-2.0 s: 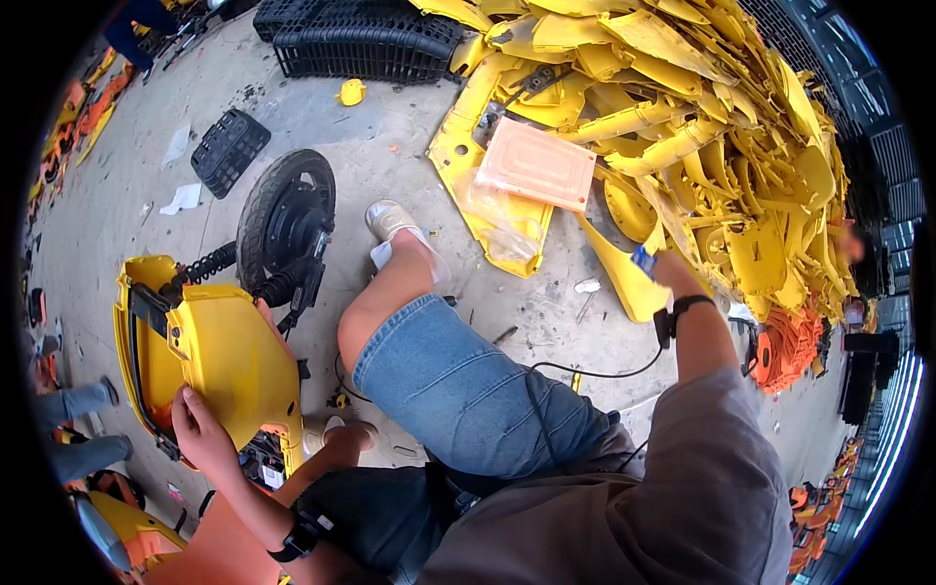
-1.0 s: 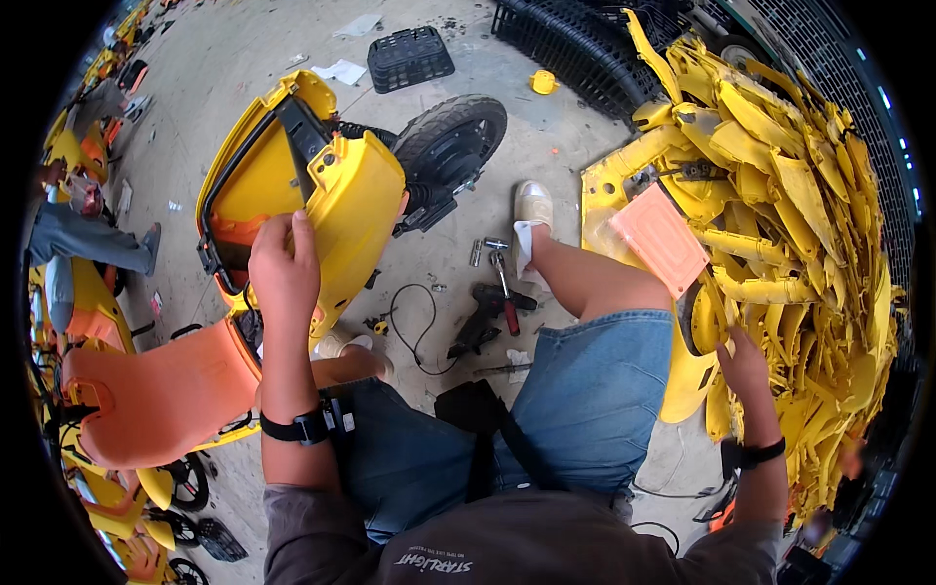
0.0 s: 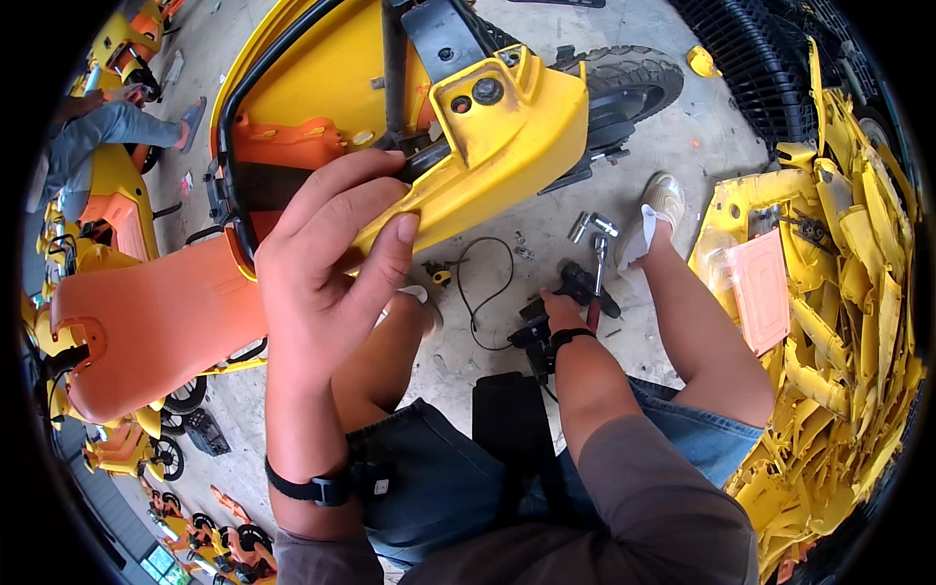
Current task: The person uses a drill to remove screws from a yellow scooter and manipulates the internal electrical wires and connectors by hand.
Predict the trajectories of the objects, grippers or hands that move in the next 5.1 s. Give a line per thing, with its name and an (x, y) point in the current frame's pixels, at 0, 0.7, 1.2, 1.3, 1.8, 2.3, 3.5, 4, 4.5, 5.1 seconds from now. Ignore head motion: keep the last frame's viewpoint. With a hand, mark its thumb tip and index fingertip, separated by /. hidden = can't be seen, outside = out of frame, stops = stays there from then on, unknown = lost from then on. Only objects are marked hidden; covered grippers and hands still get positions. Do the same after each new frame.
black cordless drill: (570, 292) (547, 286) (688, 237) (681, 244) (702, 223) (597, 246) (590, 236) (601, 237) (581, 238) (590, 234)
left hand: (406, 218)/(400, 191) (418, 202)/(390, 156) (424, 182)/(381, 156) (418, 189)/(378, 165) (382, 169)/(349, 154) (340, 158)/(307, 153) (286, 171)/(275, 201) (281, 174)/(270, 197) (256, 179)/(254, 183) (253, 183)/(250, 181)
right hand: (541, 290)/(564, 307) (538, 273)/(535, 285) (696, 279)/(661, 250) (693, 264)/(654, 257) (711, 237)/(702, 225) (609, 246)/(595, 240) (597, 239)/(585, 231) (632, 228)/(610, 221) (582, 240)/(576, 229) (597, 242)/(585, 225)

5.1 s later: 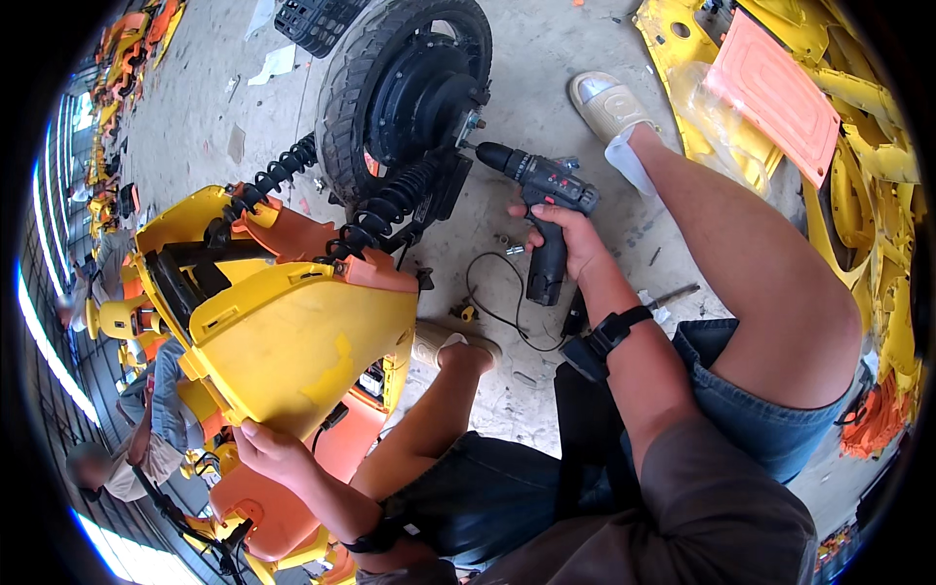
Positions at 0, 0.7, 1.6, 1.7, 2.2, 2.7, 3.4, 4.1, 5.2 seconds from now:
black cordless drill: (547, 190) (554, 181) (539, 187) (546, 186) (586, 262) (595, 258) (594, 262) (563, 269) (574, 307)
yellow and orange scooter: (310, 348) (310, 348) (310, 348) (310, 348) (310, 348) (310, 348) (310, 348) (310, 348) (329, 412)
left hand: (236, 421)/(247, 402) (241, 414)/(251, 399) (248, 390)/(257, 378) (250, 387)/(253, 374) (254, 382)/(259, 375) (255, 380)/(254, 370) (254, 378)/(258, 372) (267, 369)/(259, 364) outside
right hand: (538, 210)/(524, 196) (538, 211)/(527, 191) (537, 212)/(543, 192) (542, 210)/(548, 191) (582, 275)/(579, 273) (587, 268)/(589, 267) (582, 281)/(602, 288) (555, 276)/(563, 268) (242, 180)/(290, 177)

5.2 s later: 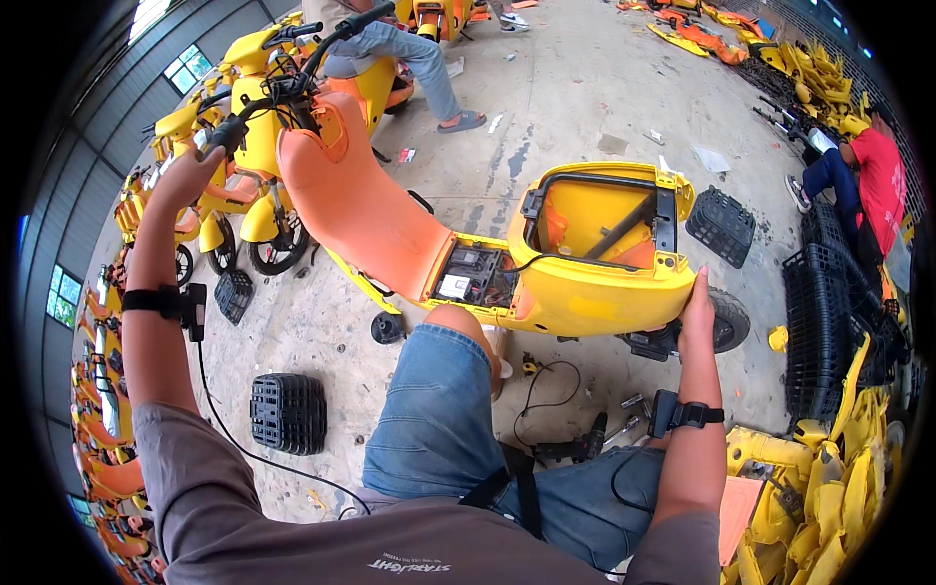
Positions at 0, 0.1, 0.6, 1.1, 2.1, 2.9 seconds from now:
yellow and orange scooter: (505, 278) (502, 278) (503, 273) (489, 277) (483, 268) (477, 266)
left hand: (222, 150)/(200, 163) (228, 154)/(205, 174) (224, 175)/(216, 180) (255, 156)/(255, 166) (230, 129)/(224, 138) (176, 206)/(174, 209)
right hand: (703, 270)/(680, 275) (702, 270)/(679, 275) (701, 275)/(673, 287) (690, 285)/(663, 300) (693, 244)/(673, 249) (688, 284)/(665, 285)

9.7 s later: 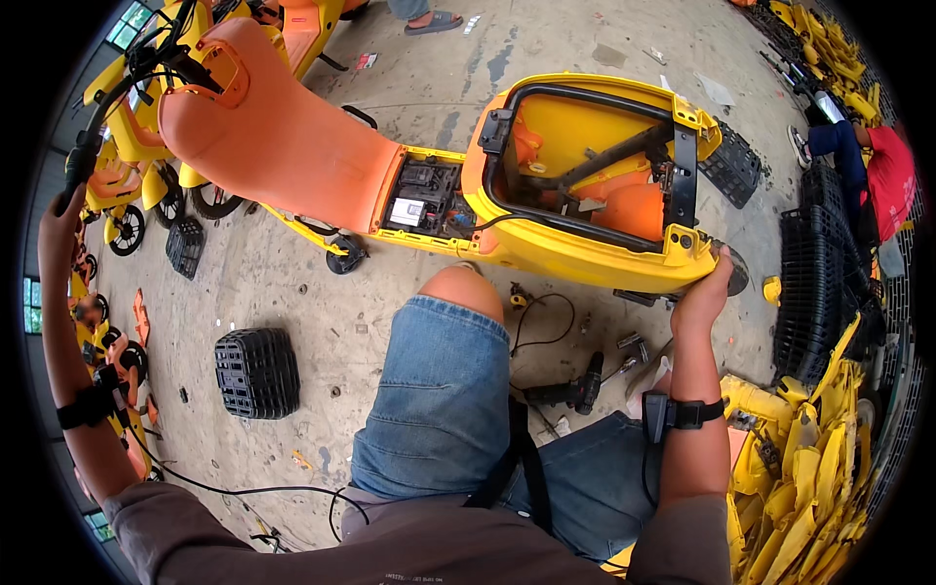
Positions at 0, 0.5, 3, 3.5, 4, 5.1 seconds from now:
black cordless drill: (576, 389) (576, 389) (576, 389) (576, 389) (523, 369) (426, 294)
yellow and orange scooter: (453, 202) (451, 200) (470, 209) (486, 217) (487, 217) hidden
right hand: (722, 251)/(702, 239) (727, 250)/(705, 243) (509, 219)/(523, 172) (497, 322)/(512, 323) (514, 386)/(522, 376) (482, 315)/(492, 302)

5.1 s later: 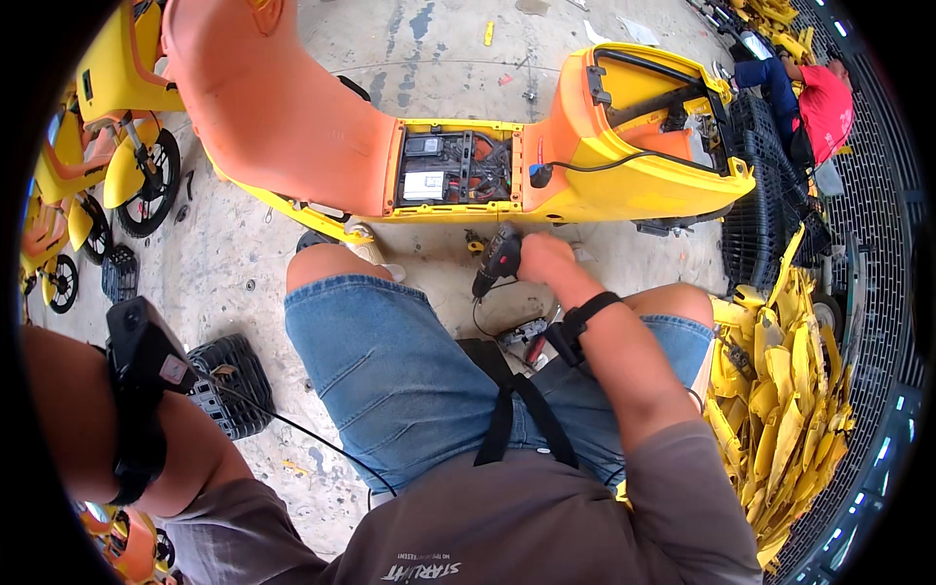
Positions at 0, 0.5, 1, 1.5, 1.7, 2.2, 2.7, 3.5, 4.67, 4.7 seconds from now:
black cordless drill: (502, 257) (535, 171) (541, 178) (576, 166) (582, 161) (594, 160) (589, 178) (512, 218) (465, 246) (463, 247)
yellow and orange scooter: hidden hidden (460, 162) (467, 168) (479, 154) stops
right hand: (529, 271)/(530, 257) (552, 223)/(551, 208) (533, 224)/(532, 207) (540, 195)/(539, 185) (539, 192)/(538, 183) (566, 205)/(562, 197) (578, 230)/(565, 232) (515, 267)/(503, 296) (539, 269)/(545, 267) (539, 266)/(544, 263)

